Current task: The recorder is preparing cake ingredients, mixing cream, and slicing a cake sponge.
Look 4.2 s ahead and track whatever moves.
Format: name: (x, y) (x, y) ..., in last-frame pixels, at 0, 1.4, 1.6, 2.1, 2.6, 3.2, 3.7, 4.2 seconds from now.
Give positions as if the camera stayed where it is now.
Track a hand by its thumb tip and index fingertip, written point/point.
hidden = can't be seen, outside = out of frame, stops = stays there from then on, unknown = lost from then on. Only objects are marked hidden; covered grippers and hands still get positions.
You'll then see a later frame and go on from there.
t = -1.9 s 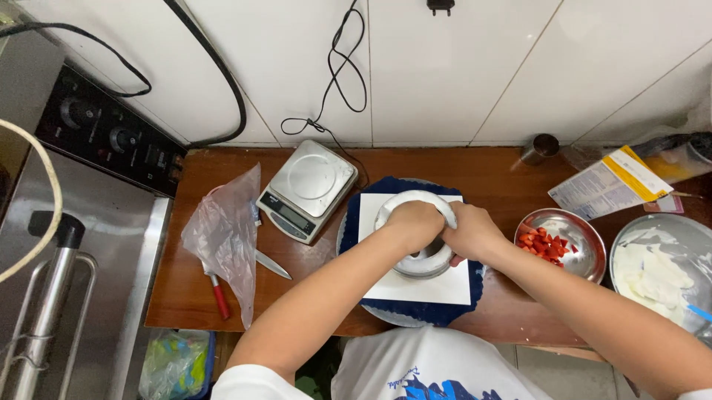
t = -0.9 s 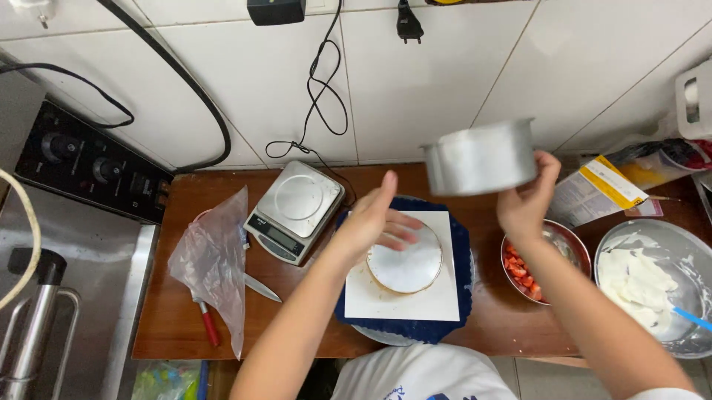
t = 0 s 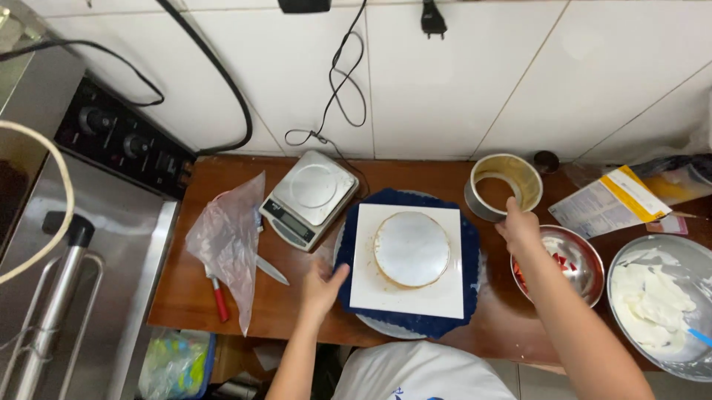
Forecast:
metal pan base disc: (412, 249) (394, 257) (394, 258) (398, 257) (396, 250) stops
round sponge cake: (412, 253) (393, 269) (393, 268) (398, 266) (396, 257) (397, 252) (397, 258) (397, 258)
round cake turntable: (408, 266) (394, 264) (395, 261) (395, 266) stops
left hand: (349, 267)/(329, 259) (349, 296)/(335, 296) (360, 306)/(351, 303) (338, 299)/(339, 299) (398, 333)/(404, 346) (357, 310)/(359, 320) (364, 378)/(334, 335) (362, 276)/(331, 253)
right hand: (508, 197)/(517, 208) (408, 320)/(430, 270) (403, 329)/(427, 276) (413, 321)/(433, 270) (395, 340)/(413, 287) (396, 349)/(402, 302) (379, 370)/(359, 391) (578, 367)/(589, 359)

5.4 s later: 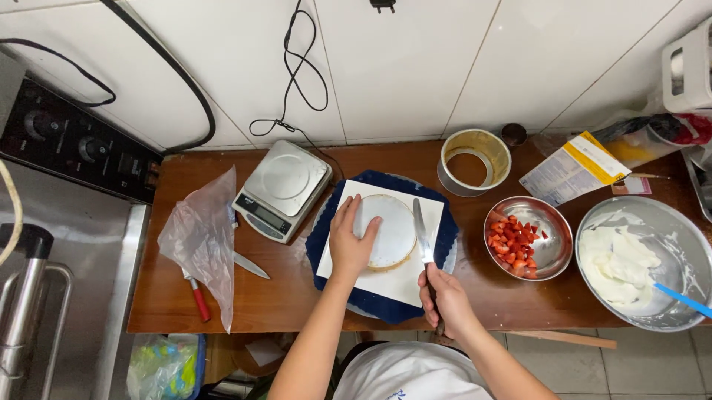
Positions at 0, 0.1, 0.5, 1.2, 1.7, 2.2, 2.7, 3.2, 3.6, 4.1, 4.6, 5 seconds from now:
metal pan base disc: (384, 230) (384, 231) (384, 232) (383, 232) (382, 229) (383, 232) (380, 238) (382, 239) (386, 236) (382, 239) (425, 158) (462, 140)
round sponge cake: (384, 234) (384, 234) (384, 234) (384, 234) (382, 232) (382, 236) (379, 243) (381, 245) (385, 241) (395, 220) stops
long knife with wooden handle: (427, 258) (428, 258) (427, 258) (425, 257) (389, 277) (418, 277) (389, 289) (402, 288) (383, 291) (386, 292) (500, 303) (494, 276)
left hand: (377, 222)/(360, 199) (378, 222)/(360, 199) (378, 222)/(359, 199) (378, 223)/(358, 200) (375, 223)/(348, 208) (364, 216)/(354, 199) (361, 250)/(340, 235) (361, 228)/(347, 207) (362, 244)/(346, 227) (366, 260)/(364, 283) (412, 177)/(403, 186) (461, 181)/(456, 154)
right hand: (433, 263)/(422, 284) (434, 263)/(422, 285) (434, 263)/(423, 285) (429, 262)/(421, 285) (397, 264)/(390, 289) (425, 277)/(426, 303) (396, 278)/(393, 301) (407, 277)/(407, 303) (389, 291)/(390, 316) (393, 298)/(391, 323) (492, 328)/(488, 338) (482, 311)/(490, 293)

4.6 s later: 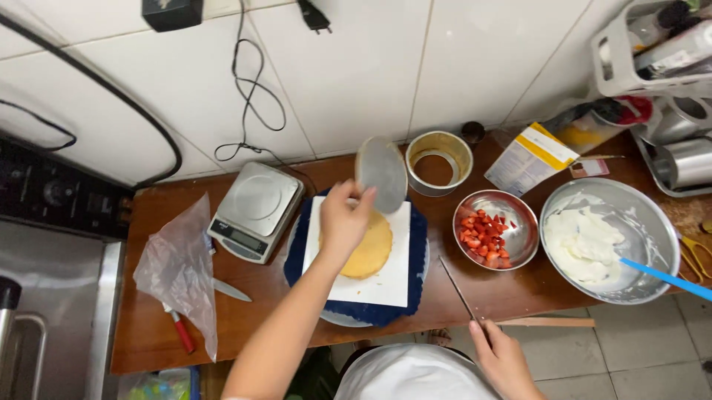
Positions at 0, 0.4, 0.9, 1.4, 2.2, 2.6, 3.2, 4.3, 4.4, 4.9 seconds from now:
metal pan base disc: (382, 174) (423, 148) (432, 159) stops
round sponge cake: (360, 244) (360, 244) (360, 244) (348, 242) (347, 243) (346, 245) (351, 244) (349, 235) stops
long knife with wooden handle: (467, 307) (459, 281) (448, 273) stops
left hand: (372, 194)/(365, 203) (428, 187)/(420, 163) (298, 229)/(279, 223) (327, 301)/(314, 300) (333, 303)/(325, 304) (330, 301)/(327, 301) (331, 309)/(331, 306) (328, 306)/(328, 310) (344, 312)/(346, 314) (368, 328)/(370, 320)
right hand: (473, 329)/(472, 339) (465, 312)/(471, 293) (445, 241)/(442, 230) (409, 179)/(421, 165) (375, 319)/(390, 253) (377, 305)/(392, 242) (368, 327)/(390, 262) (364, 320)/(386, 257) (360, 327)/(385, 261) (357, 333)/(377, 267)

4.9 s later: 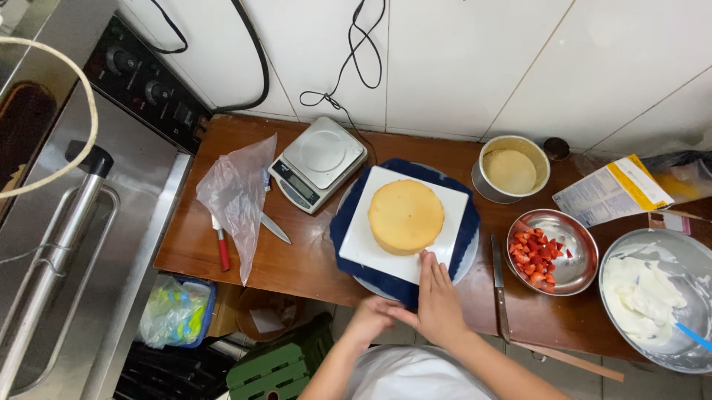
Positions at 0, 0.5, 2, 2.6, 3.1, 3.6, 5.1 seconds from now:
long knife with wooden handle: (498, 284) (498, 284) (502, 289) (473, 267) (458, 240) (455, 245) (438, 263)
left hand: (395, 309)/(398, 303) (349, 269)/(357, 268) (390, 246)/(373, 212) (435, 210)/(426, 170) stops
right hand: (389, 308)/(429, 253) (380, 349)/(378, 311) (496, 329)/(516, 324) (464, 304)/(459, 296) (445, 278)/(435, 278) (443, 279)/(437, 276) (424, 290)/(420, 301)

